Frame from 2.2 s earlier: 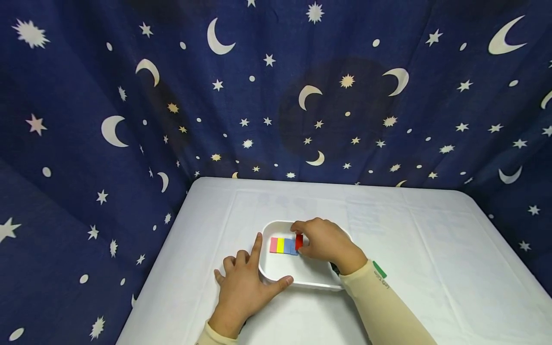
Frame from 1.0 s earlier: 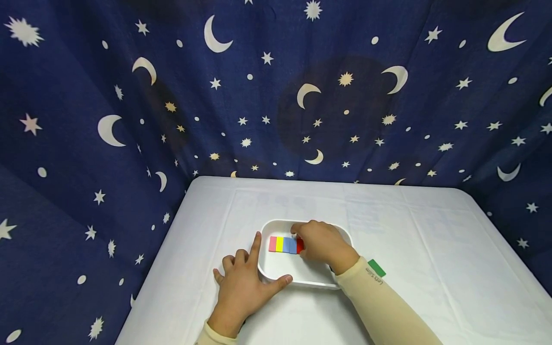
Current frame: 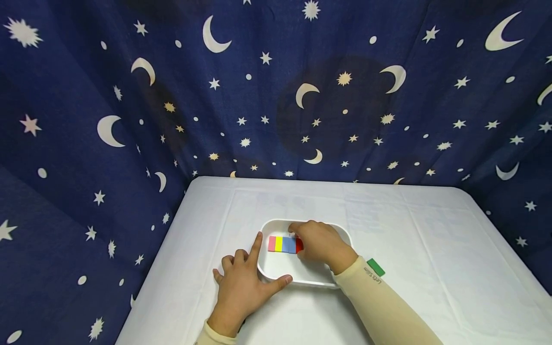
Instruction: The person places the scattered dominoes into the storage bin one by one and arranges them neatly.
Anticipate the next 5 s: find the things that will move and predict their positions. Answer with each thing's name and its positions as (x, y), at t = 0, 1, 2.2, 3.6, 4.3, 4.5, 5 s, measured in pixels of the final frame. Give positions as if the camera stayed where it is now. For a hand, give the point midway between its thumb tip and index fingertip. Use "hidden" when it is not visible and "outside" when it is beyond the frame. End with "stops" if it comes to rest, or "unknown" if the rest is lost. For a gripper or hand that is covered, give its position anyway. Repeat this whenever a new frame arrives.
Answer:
right hand: (304, 244) (315, 244) (360, 264) (384, 262) stops

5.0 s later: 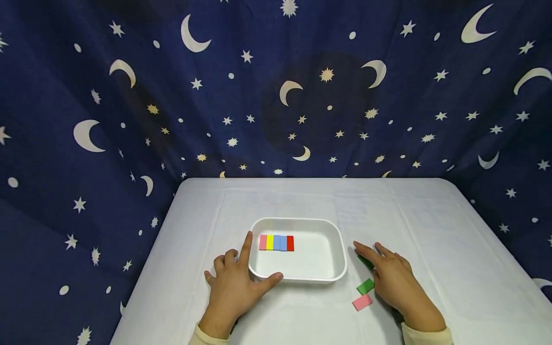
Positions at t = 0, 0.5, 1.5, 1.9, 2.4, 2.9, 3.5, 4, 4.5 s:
dark green domino: (366, 261) (366, 261) (365, 262) (365, 261) (360, 249) (341, 224) (307, 215) (294, 211) (290, 214)
right hand: (374, 257) (375, 258) (372, 258) (370, 258) (364, 247) (346, 222) (313, 213) (300, 209) (296, 214)

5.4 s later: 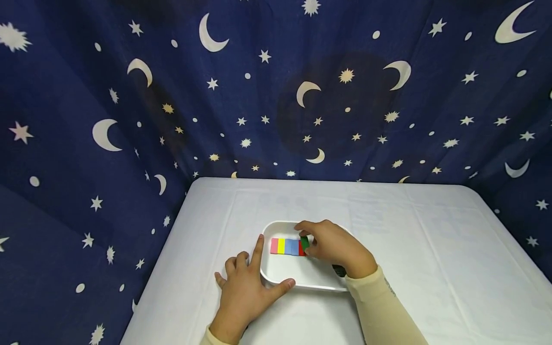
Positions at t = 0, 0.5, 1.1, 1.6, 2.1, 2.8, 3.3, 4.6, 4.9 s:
right hand: (311, 240) (316, 243) (319, 243) (318, 245) (315, 244) (307, 237) (326, 247) (376, 276) (376, 277)

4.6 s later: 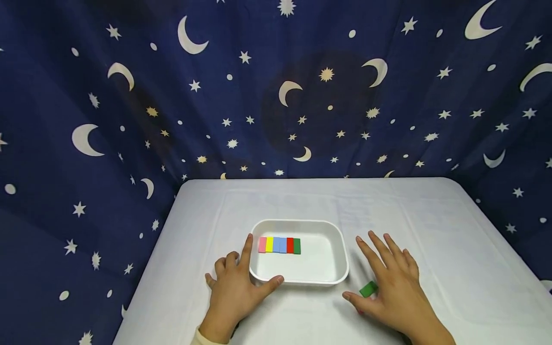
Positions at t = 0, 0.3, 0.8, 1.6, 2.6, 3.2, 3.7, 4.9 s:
green domino: (368, 289) (368, 289) (368, 289) (368, 289) (357, 286) (356, 285) (356, 274) (312, 226)
right hand: (361, 269) (360, 269) (364, 274) (369, 279) (364, 282) (362, 281) (362, 270) (319, 225)

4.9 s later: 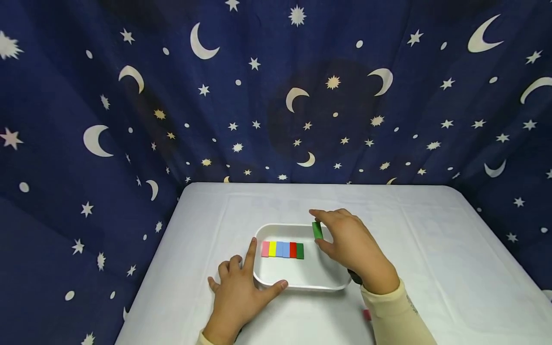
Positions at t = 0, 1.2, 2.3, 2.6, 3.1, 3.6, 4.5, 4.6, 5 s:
green domino: (317, 230) (297, 228) (307, 246) stops
right hand: (324, 229) (303, 230) (312, 245) (313, 246) (313, 248) (310, 244) (337, 255) (342, 261) (358, 280)

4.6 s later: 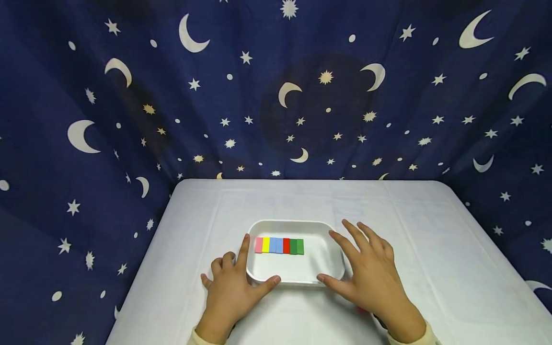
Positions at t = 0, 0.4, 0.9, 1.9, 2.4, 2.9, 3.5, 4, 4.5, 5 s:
pink domino: (364, 306) (364, 306) (364, 306) (364, 306) (366, 304) (360, 295) (359, 295) (356, 274) (350, 242) (318, 217)
right hand: (335, 256) (350, 275) (355, 278) (362, 290) (364, 288) (359, 289) (364, 293) (360, 271) (354, 233) (323, 213)

